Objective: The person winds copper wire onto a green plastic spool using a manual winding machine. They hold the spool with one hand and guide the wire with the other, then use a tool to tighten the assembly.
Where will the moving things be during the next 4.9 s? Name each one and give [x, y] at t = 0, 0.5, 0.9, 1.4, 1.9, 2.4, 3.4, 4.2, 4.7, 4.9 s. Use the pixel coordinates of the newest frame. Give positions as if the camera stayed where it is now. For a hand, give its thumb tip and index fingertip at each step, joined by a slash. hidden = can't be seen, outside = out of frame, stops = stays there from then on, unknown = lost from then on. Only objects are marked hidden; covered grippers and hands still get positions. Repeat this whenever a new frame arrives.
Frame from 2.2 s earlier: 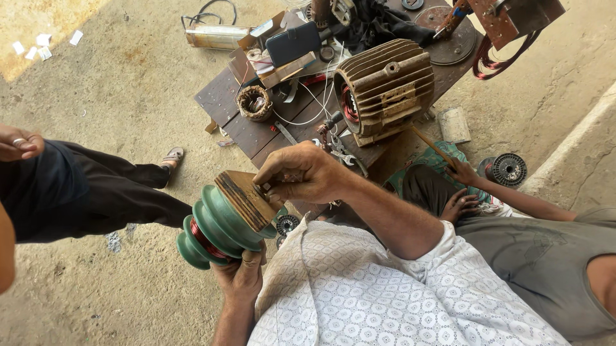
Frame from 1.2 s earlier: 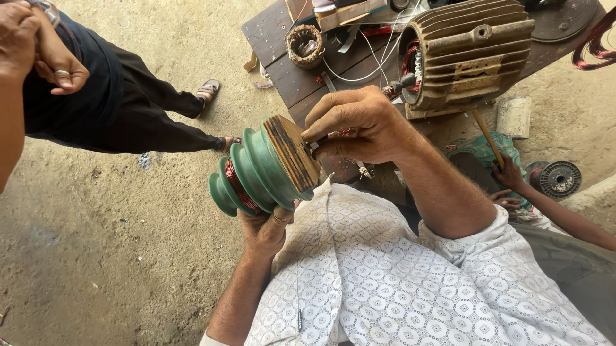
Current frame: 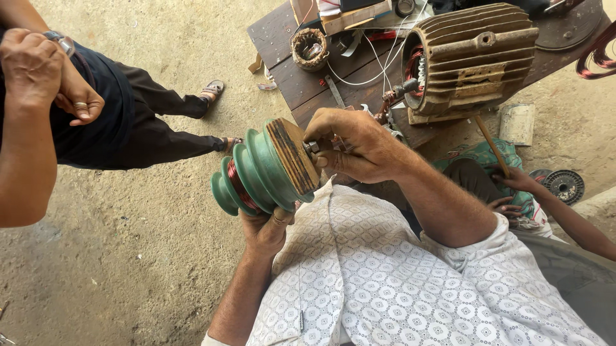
green stepped spool on wooden bar: [267, 170] [265, 168] [265, 167] [265, 170] [261, 164] [259, 161] [254, 167] [246, 113] [241, 120] [240, 129]
copper wire coil: [239, 186] [239, 185] [239, 184] [239, 183] [239, 178] [240, 177] [239, 197] [202, 198] [185, 188] [166, 220]
left hand: [288, 210]/[281, 188] [284, 209]/[280, 188] [283, 208]/[281, 188] [284, 212]/[283, 190] [283, 206]/[281, 190] [276, 199]/[278, 183] [255, 225]/[273, 219] [187, 176]/[206, 175] [194, 174]/[202, 177] [174, 217]/[194, 218]
right hand: [315, 159]/[307, 144] [324, 137]/[325, 144] [327, 147]/[320, 134] [311, 149]/[317, 151] [292, 157]/[289, 146] [289, 161]/[284, 140] [281, 159]/[282, 160] [259, 94]/[255, 102] [255, 101]/[250, 111] [255, 110]/[255, 118]

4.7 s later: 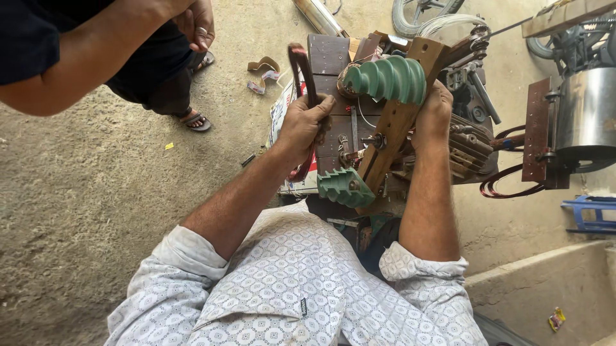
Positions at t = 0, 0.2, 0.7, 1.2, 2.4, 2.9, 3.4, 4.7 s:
green stepped spool on wooden bar: [397, 83] [403, 87] [421, 88] [412, 105] [405, 106] [415, 96] stops
copper wire coil: [305, 108] [315, 118] [358, 155] [401, 155] [400, 164] [402, 153] [397, 155] [392, 160]
metal wrench: hidden hidden hidden [435, 164] [411, 157] [461, 147] [456, 132] [512, 64]
left hand: [331, 99]/[331, 106] [337, 118]/[341, 131] [413, 175]/[415, 110] [437, 148]/[429, 136] [439, 142]/[427, 137] [445, 136]/[433, 130] [443, 139]/[434, 131] [445, 136]/[428, 132]
right hand: [433, 75]/[412, 81] [443, 79]/[419, 87] [462, 84]/[433, 90] [479, 146]/[473, 155] [414, 160]/[419, 162] [483, 171]/[497, 174] [470, 158]/[481, 161] [569, 18]/[556, 23]

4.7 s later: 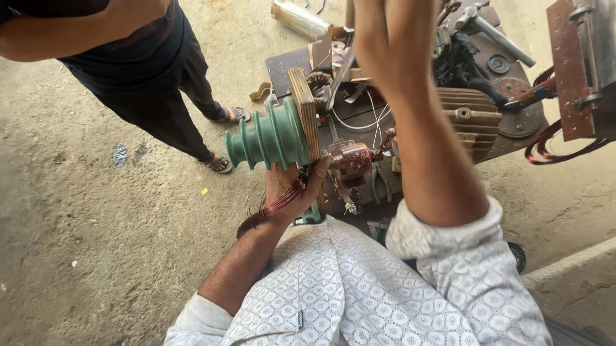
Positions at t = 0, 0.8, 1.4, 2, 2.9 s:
green stepped spool on wooden bar: [277, 134] [279, 147] [273, 144] [277, 137] [280, 144]
copper wire coil: [275, 205] [275, 218] [272, 214] [272, 202] [270, 207]
metal wrench: [339, 75] [327, 116] [323, 74] [336, 143] hidden
right hand: outside/[366, 10] [337, 27]/[312, 6] outside [369, 174]/[369, 152] [345, 56]/[321, 24]

